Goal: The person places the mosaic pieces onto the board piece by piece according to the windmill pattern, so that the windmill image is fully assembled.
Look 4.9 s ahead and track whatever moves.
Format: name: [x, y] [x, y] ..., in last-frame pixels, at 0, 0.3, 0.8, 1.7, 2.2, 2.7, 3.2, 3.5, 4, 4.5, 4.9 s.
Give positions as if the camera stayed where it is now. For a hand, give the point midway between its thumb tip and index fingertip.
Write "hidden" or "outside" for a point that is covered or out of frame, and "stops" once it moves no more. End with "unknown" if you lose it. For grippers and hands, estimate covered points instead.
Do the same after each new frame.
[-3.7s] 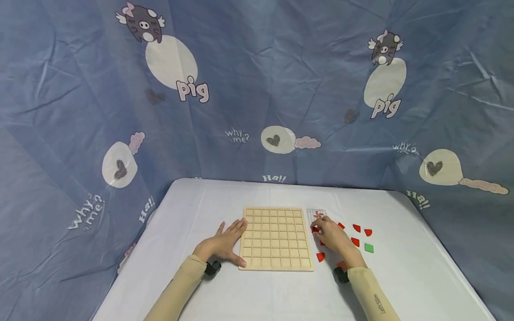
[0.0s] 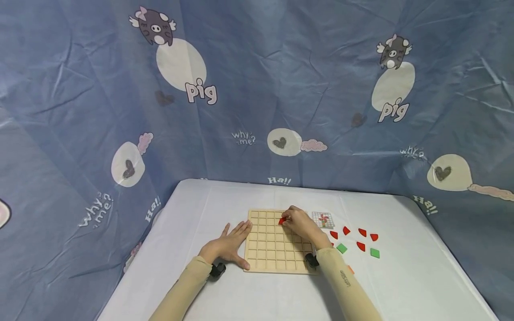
right hand: [277, 220] [274, 221] [273, 221] [274, 221] [274, 221] [281, 220] [306, 228] [320, 236] [323, 244] [320, 242] [319, 240]

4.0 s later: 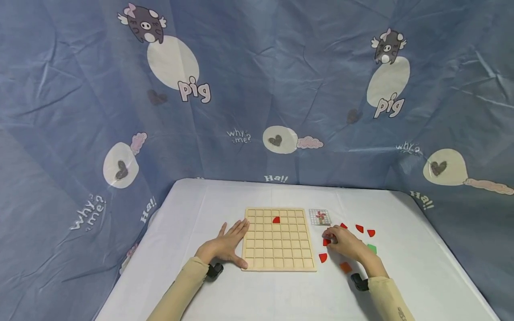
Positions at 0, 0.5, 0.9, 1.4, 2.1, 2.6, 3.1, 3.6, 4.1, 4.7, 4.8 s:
red quarter-circle mosaic tile: [326, 242] [323, 238] [322, 235] [323, 236] [319, 232] [299, 224] [281, 225] [277, 227] stops
right hand: [321, 242] [318, 239] [316, 237] [318, 238] [314, 234] [293, 225] [275, 226] [271, 228] stops

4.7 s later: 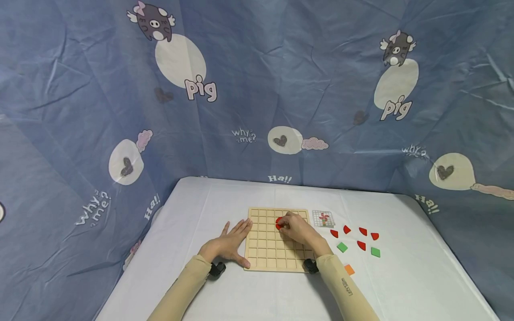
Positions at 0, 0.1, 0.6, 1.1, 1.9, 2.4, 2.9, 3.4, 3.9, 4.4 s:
right hand: [273, 228] [274, 228] [274, 228] [278, 224] [322, 226] [332, 232] [330, 235] [329, 237] [326, 237] [324, 234]

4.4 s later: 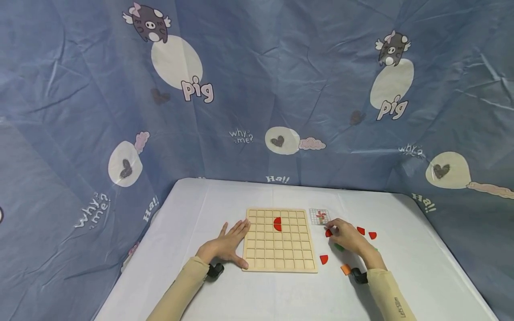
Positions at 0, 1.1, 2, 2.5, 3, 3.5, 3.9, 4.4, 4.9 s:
red quarter-circle mosaic tile: [328, 233] [328, 234] [322, 232] [301, 228] [289, 227] stops
right hand: [322, 233] [321, 235] [316, 232] [295, 227] [283, 228] [280, 229] [280, 228] [280, 228] [296, 225]

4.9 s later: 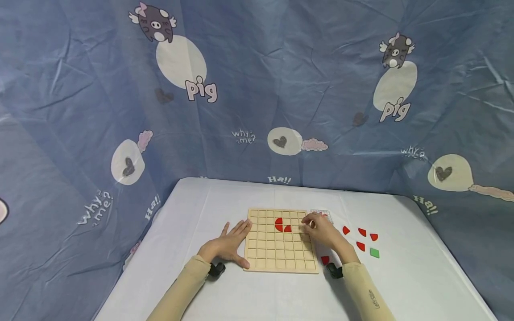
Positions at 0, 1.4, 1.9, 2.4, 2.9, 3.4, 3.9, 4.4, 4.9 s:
red quarter-circle mosaic tile: [346, 230] [346, 229] [344, 232] [347, 230] [345, 230] [345, 230] [342, 228] [318, 226] [298, 227]
right hand: [297, 225] [341, 231] [339, 233] [337, 231] [339, 231] [339, 232] [335, 231] [310, 228] [292, 229]

